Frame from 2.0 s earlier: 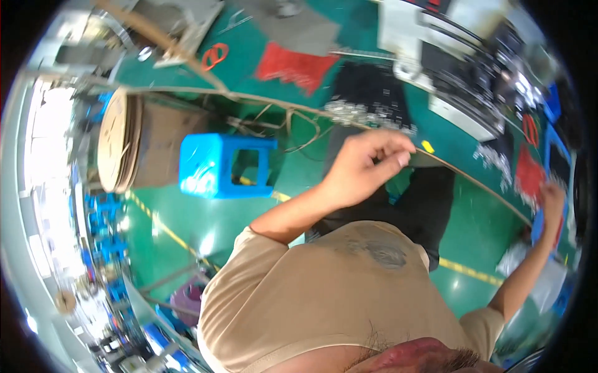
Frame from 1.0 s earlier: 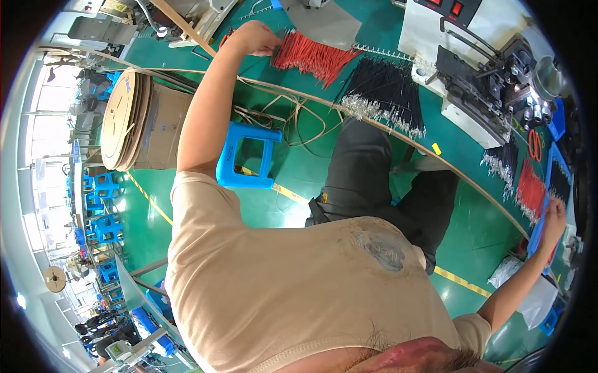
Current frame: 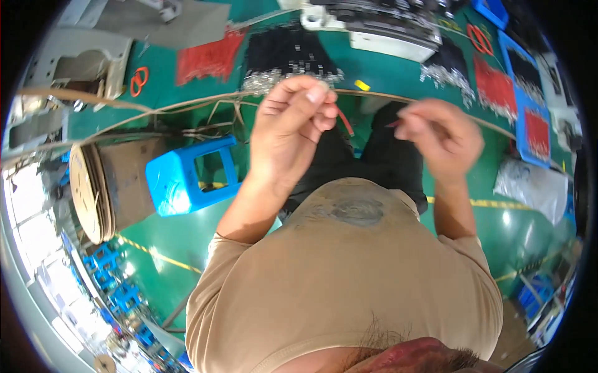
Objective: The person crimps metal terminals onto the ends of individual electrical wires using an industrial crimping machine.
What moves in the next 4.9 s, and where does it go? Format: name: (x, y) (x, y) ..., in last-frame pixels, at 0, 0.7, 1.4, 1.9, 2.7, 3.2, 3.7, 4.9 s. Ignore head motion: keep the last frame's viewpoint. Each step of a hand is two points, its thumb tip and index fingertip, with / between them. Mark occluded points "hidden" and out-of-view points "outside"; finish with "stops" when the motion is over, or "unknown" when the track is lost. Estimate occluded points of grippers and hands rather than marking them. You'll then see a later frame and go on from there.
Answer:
pair of thin red wires: (343, 119) (402, 109) (414, 105) (413, 103) (415, 104) (408, 123) (405, 144) (432, 70)
left hand: (312, 90)/(316, 83) (389, 109)/(389, 103) (406, 108)/(410, 111) (405, 108)/(409, 112) (406, 110)/(410, 114) (401, 103)/(408, 102) (411, 115)/(412, 114) (404, 93)/(414, 94)
right hand: (411, 119)/(412, 110) (412, 110)/(419, 103) (424, 98)/(418, 92) (418, 99)/(411, 98) (421, 102)/(413, 102) (421, 107)/(416, 107) (411, 128)/(409, 128) (434, 40)/(430, 47)

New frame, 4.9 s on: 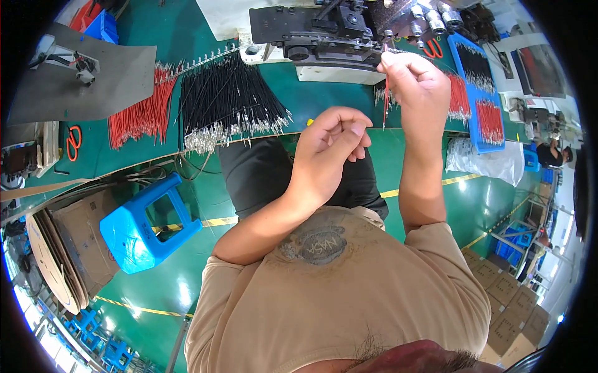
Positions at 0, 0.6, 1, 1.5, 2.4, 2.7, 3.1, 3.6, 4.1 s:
pair of thin red wires: (386, 93) (385, 96) (386, 138) (418, 134) hidden hidden hidden hidden hidden
left hand: (359, 126)/(368, 124) (360, 128)/(370, 126) (373, 105)/(377, 99) (385, 144)/(386, 130) (327, 161)/(329, 152) (125, 133)/(123, 128) (102, 122)/(97, 125) (89, 119)/(90, 120) (79, 126)/(79, 127)
right hand: (389, 60)/(383, 68) (390, 70)/(383, 75) (388, 114)/(381, 118) (429, 142)/(430, 141) (463, 94)/(465, 98) (466, 81)/(465, 86) (480, 83)/(477, 77) (491, 107)/(487, 111) (490, 135)/(484, 132)

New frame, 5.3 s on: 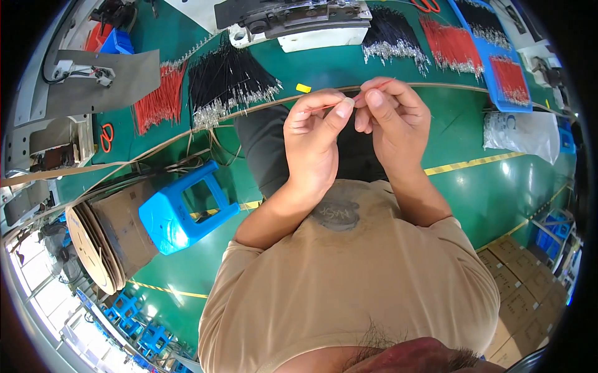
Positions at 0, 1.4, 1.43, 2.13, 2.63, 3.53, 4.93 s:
pair of thin red wires: (349, 101) (374, 98) (374, 97) (374, 99) (361, 145) (363, 47) (365, 69)
left hand: (344, 111)/(338, 99) (363, 117)/(365, 116) (364, 117)/(366, 116) (363, 121)/(366, 118) (358, 110)/(359, 109) (335, 80)/(348, 77) (326, 69)/(342, 64)
right hand: (373, 95)/(366, 87) (376, 96)/(370, 92) (377, 96)/(370, 92) (376, 98)/(369, 99) (362, 124)/(362, 126) (362, 16)/(354, 22) (367, 40)/(360, 48)

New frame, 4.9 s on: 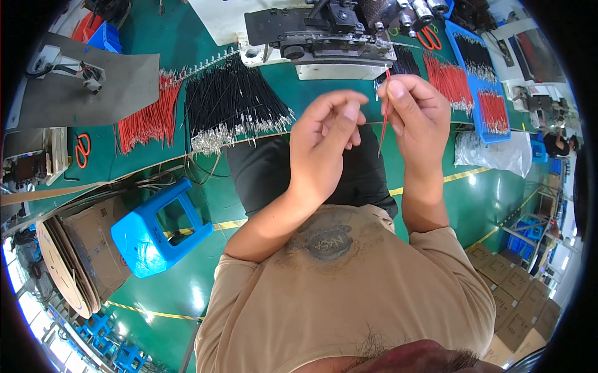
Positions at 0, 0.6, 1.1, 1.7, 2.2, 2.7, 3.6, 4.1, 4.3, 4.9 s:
pair of thin red wires: (386, 112) (403, 124) (483, 104) hidden hidden hidden hidden hidden hidden hidden
pair of thin red wires: hidden hidden hidden hidden hidden (112, 125) (102, 137) (334, 143) (355, 149) (385, 129)
left hand: (350, 107)/(362, 102) (392, 129)/(392, 117) (395, 160)/(401, 149) (391, 159)/(398, 149) (367, 161)/(372, 150) (110, 128)/(105, 129) (103, 143)/(107, 138) (318, 138)/(328, 136) (337, 138)/(345, 138) (377, 138)/(378, 133)
right hand: (394, 84)/(383, 89) (410, 135)/(410, 134) (476, 103)/(485, 97) (485, 102)/(500, 96) (459, 79)/(464, 85) (466, 70)/(469, 78) (501, 81)/(498, 78) (357, 166)/(370, 162) (359, 171)/(371, 167) (397, 125)/(394, 116)

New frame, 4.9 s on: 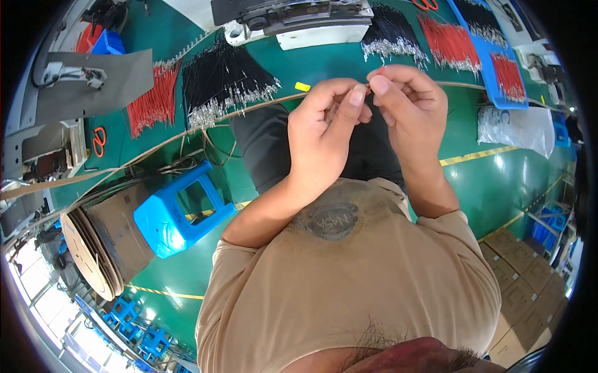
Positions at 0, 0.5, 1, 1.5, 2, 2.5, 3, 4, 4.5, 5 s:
pair of thin red wires: (368, 86) (367, 88) (364, 87) (363, 87) (358, 120) (360, 136) (361, 46) (363, 43) (364, 72) (368, 84)
left hand: (359, 95)/(362, 91) (358, 93)/(364, 96) (356, 97)/(359, 98) (355, 98)/(357, 101) (353, 91)/(353, 81) (349, 103)/(347, 101) (341, 79)/(344, 66) unknown
right hand: (379, 80)/(376, 71) (375, 81)/(370, 71) (371, 82)/(366, 73) (373, 82)/(365, 73) (366, 95)/(364, 95) (357, 113)/(356, 116) (358, 15)/(361, 25) (358, 11)/(362, 21) (370, 47)/(365, 52) (379, 95)/(383, 98)

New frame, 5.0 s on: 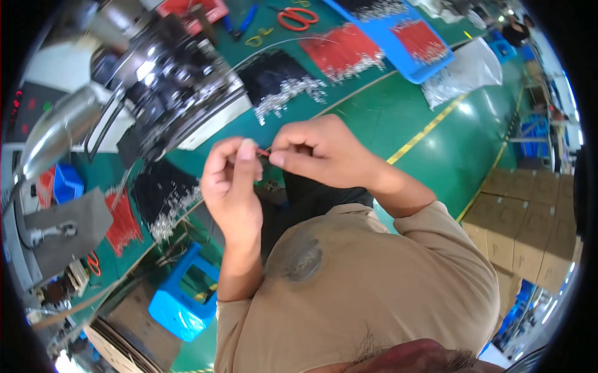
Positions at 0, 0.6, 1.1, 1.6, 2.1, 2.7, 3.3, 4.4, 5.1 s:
pair of thin red wires: (264, 153) (404, 34) hidden hidden hidden hidden hidden hidden hidden
pair of thin red wires: hidden hidden hidden hidden hidden (102, 232) (99, 245) (249, 161) (258, 154)
left hand: (251, 144)/(252, 141) (308, 166)/(308, 152) (279, 188)/(282, 176) (299, 188)/(302, 180) (279, 196)/(280, 187) (104, 236)/(100, 236) (102, 251)/(98, 248) (244, 190)/(231, 184) (255, 177)/(258, 172)
right hand: (279, 158)/(286, 156) (395, 35)/(399, 33) (353, 35)/(362, 40) (362, 73)/(369, 72) (363, 35)/(371, 33) (369, 25)/(374, 30) (380, 26)/(378, 27) (252, 165)/(246, 163) (264, 146)/(255, 145)

